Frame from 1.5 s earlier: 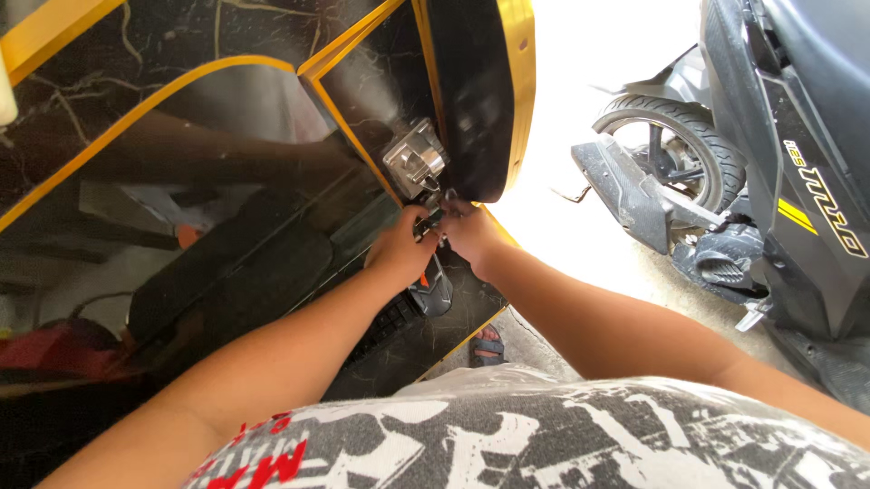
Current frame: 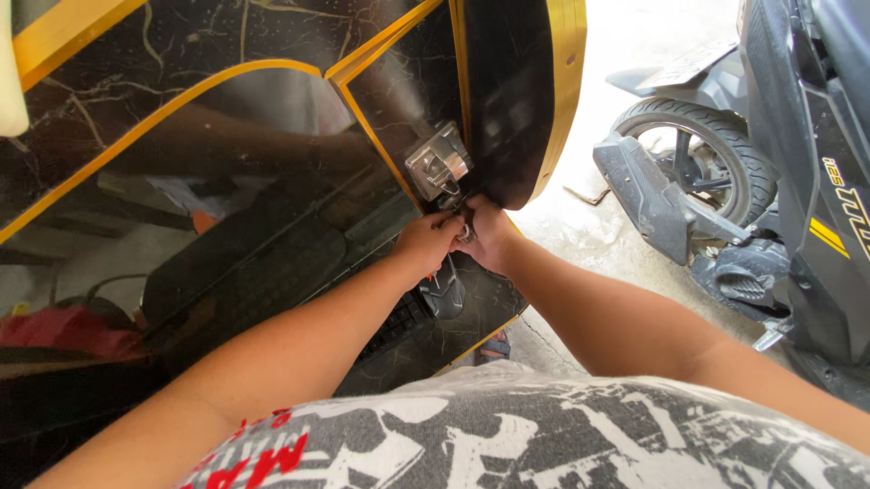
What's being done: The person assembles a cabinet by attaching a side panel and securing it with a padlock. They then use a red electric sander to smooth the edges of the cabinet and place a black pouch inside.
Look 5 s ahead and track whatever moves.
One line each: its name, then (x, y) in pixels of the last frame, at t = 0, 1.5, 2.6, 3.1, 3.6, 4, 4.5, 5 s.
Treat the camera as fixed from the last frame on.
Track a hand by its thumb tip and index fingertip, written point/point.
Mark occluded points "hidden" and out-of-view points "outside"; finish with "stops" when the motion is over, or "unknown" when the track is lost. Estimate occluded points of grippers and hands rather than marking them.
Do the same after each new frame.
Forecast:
bunch of keys with orange keychain: (457, 228) (450, 238) (461, 243) (450, 243) (455, 243) (449, 239) (444, 238) (455, 255)
left hand: (462, 218)/(462, 223) (446, 205)/(448, 220) (459, 228)/(457, 218) (457, 221)/(459, 216) (458, 230)/(453, 227) (459, 228)/(448, 222) (454, 239)/(439, 238) (450, 236)/(456, 253)
right hand: (468, 199)/(461, 212) (465, 194)/(459, 209) (468, 212)/(465, 222) (465, 230)/(461, 224) (457, 241)/(462, 200) (456, 230)/(461, 209) (453, 217)/(463, 207) (470, 214)/(457, 207)

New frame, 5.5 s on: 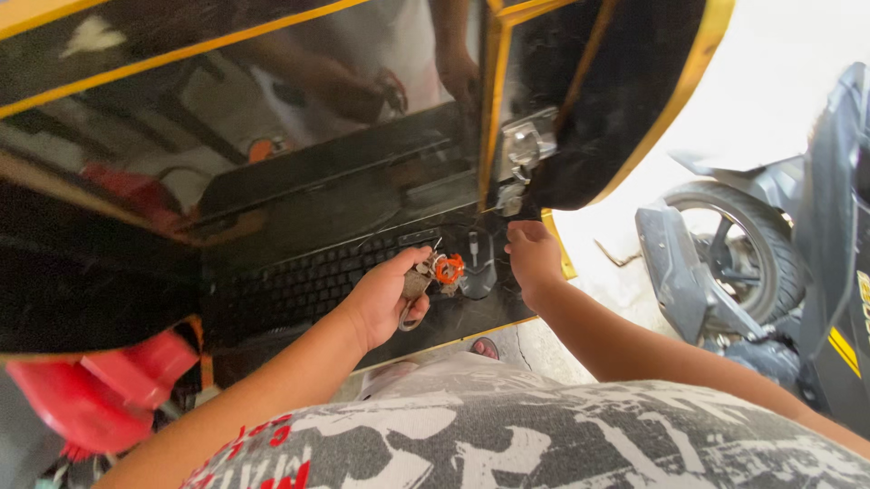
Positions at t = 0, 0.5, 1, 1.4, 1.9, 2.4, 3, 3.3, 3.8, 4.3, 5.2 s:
bunch of keys with orange keychain: (430, 276) (238, 371) outside outside outside outside (228, 447) (349, 453) outside (313, 478) (204, 435)
black mouse pad: hidden outside outside outside outside outside (88, 475) (328, 417) (350, 438) (332, 418) (208, 393)
left hand: (422, 250)/(426, 271) (211, 352)/(230, 372) outside outside outside outside (183, 393)/(228, 385) (298, 380)/(339, 399) (265, 403)/(298, 400) (242, 388)/(272, 380) (118, 334)/(176, 317)
right hand: (510, 234)/(506, 228) (372, 301)/(370, 303) (73, 423)/(80, 425) (9, 386)/(43, 365) outside outside (209, 378)/(193, 340) (354, 337)/(335, 308) (414, 304)/(398, 297) (399, 294)/(393, 295) (339, 273)/(339, 276)

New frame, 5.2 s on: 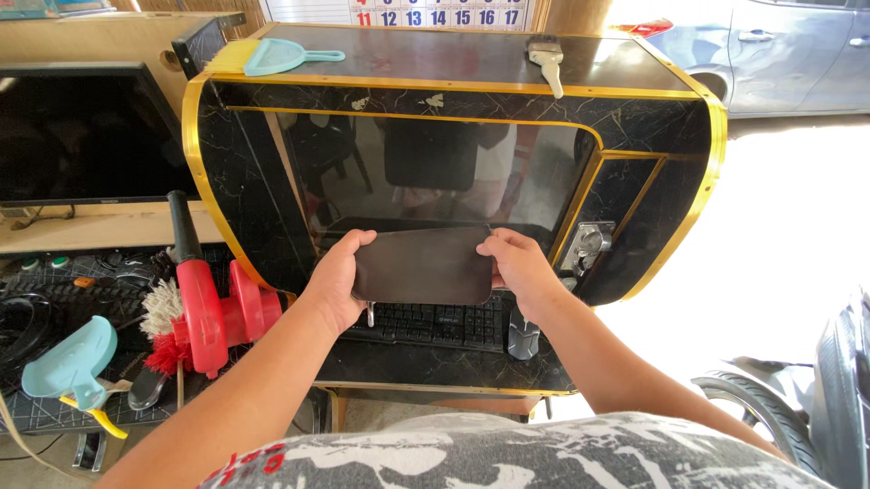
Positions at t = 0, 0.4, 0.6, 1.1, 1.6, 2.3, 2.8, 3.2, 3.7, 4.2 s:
bunch of keys with orange keychain: (370, 314) (371, 315) (372, 314) (372, 326) (366, 334) hidden hidden hidden hidden hidden
black mouse pad: (423, 265) (422, 266) (420, 266) (424, 273) (424, 289) (517, 355) (561, 357) (555, 358) (547, 341) (548, 330)
black computer mouse: (523, 337) (523, 337) (523, 337) (523, 337) (523, 337) (523, 337) (519, 311) (524, 320) (538, 318) (542, 324)
left hand: (368, 232)/(385, 240) (367, 232)/(380, 242) (366, 232)/(379, 242) (369, 243)/(382, 257) (372, 262)/(385, 271) (487, 352)/(482, 344) (539, 332)/(503, 320) (538, 325)/(505, 324) (554, 330)/(518, 339) (558, 339)/(523, 343)
right hand: (483, 246)/(481, 249) (481, 245)/(478, 248) (480, 245)/(474, 246) (481, 250)/(479, 252) (473, 253)/(467, 259) (553, 335)/(554, 336) (604, 358)/(606, 357) (594, 365)/(590, 363) (583, 339)/(578, 344) (574, 335)/(570, 336)

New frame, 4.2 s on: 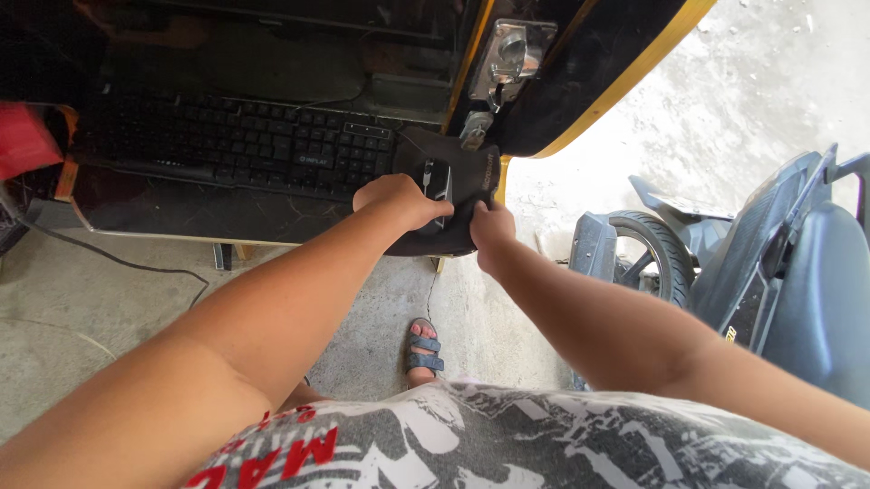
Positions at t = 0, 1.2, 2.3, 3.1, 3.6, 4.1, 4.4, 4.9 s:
bunch of keys with orange keychain: hidden (239, 191) (227, 190) (277, 262) (277, 262) hidden hidden hidden
black mouse pad: (455, 193) (477, 179) (477, 179) (477, 179) (477, 179) hidden hidden hidden
red electric blower: (24, 140) (24, 140) outside (276, 342) (381, 359) (447, 298) (456, 266) (465, 264)
black computer mouse: (435, 190) (454, 185) (454, 185) (454, 185) (454, 185) hidden hidden hidden
wooden cabinet door with black front: hidden hidden hidden (252, 333) (252, 333) (252, 333) (434, 229) (429, 232)
left hand: (450, 213)/(405, 214) (104, 167)/(80, 143) outside (214, 407)/(163, 401) (360, 424)/(324, 385) (432, 243)/(431, 242) (457, 184)/(455, 190) (447, 207)/(448, 210)
right hand: (481, 204)/(478, 204) (247, 200)/(256, 185) (267, 222)/(262, 164) (198, 367)/(237, 373) (371, 421)/(367, 412) (472, 327)/(471, 316) (494, 290)/(489, 290) (509, 283)/(503, 287)

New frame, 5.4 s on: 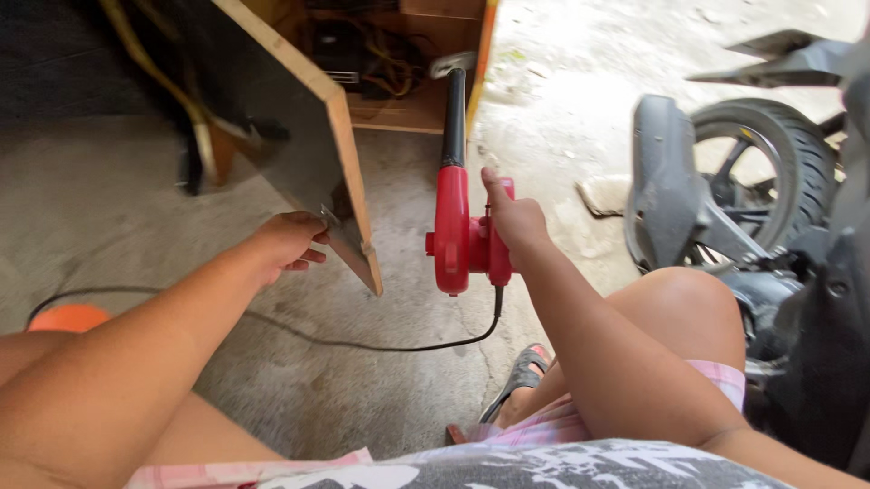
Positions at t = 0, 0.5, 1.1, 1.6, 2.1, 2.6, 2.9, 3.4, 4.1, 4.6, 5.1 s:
red electric blower: (466, 231) (348, 252) (327, 235) (318, 234) (371, 259) (397, 230) (394, 218) (396, 196) (394, 194) (338, 207) (336, 219)
wooden cabinet door with black front: (292, 129) (162, 196) (193, 196) (140, 215) (208, 153) (99, 153) (55, 158) (44, 171) (96, 170) (82, 181) (71, 189)
left hand: (319, 221)/(328, 229) (219, 285)/(237, 285) (236, 299)/(242, 290) (72, 228)/(72, 221) (334, 180)/(292, 154) (323, 136)/(326, 147) (297, 137)/(295, 151) (301, 138)/(301, 145) (191, 98)/(303, 105) (147, 100)/(262, 92) (120, 106)/(234, 88)
right hand: (484, 171)/(485, 215) (348, 166)/(359, 212) (321, 133)/(330, 178) (317, 142)/(326, 183) (344, 162)/(342, 189) (430, 155)/(421, 184) (435, 148)/(426, 179) (438, 125)/(424, 166) (445, 120)/(426, 163) (356, 115)/(356, 165) (342, 118)/(348, 171)

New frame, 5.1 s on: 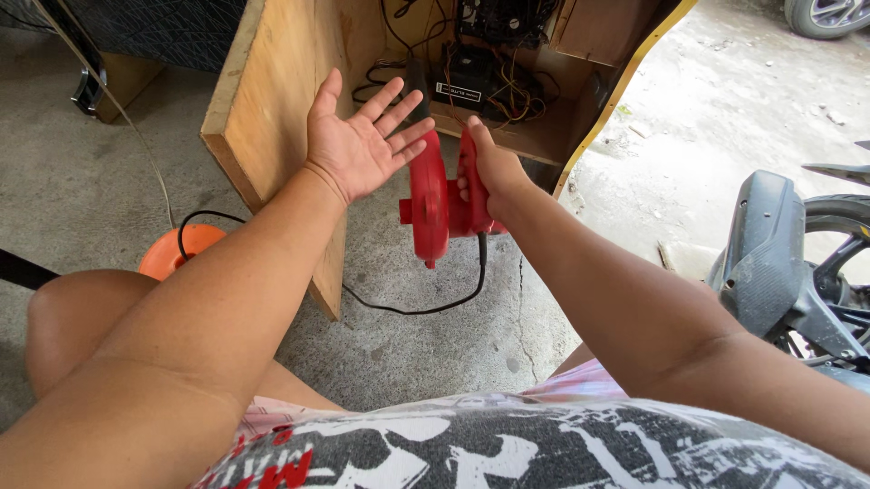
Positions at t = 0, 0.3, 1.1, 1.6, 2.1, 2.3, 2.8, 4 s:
red electric blower: (442, 197) (442, 195) (439, 180) (469, 220) (468, 211) (481, 198) (485, 190) (418, 147)
wooden cabinet door with black front: (275, 122) (276, 117) (272, 111) (271, 109) (270, 107) (264, 108) (262, 107) (260, 102)
left hand: (332, 70)/(402, 76) (325, 71)/(395, 77) (317, 68)/(384, 71) (320, 70)/(384, 73) (324, 69)/(388, 78) (322, 70)/(385, 79) (322, 73)/(384, 81) (285, 79)/(338, 82)
right hand: (473, 116)/(462, 160) (479, 122)/(466, 160) (480, 106)/(463, 151) (525, 157)/(507, 184) (529, 154)/(507, 180) (548, 152)/(523, 174) (556, 140)/(527, 164) (453, 70)/(442, 121)

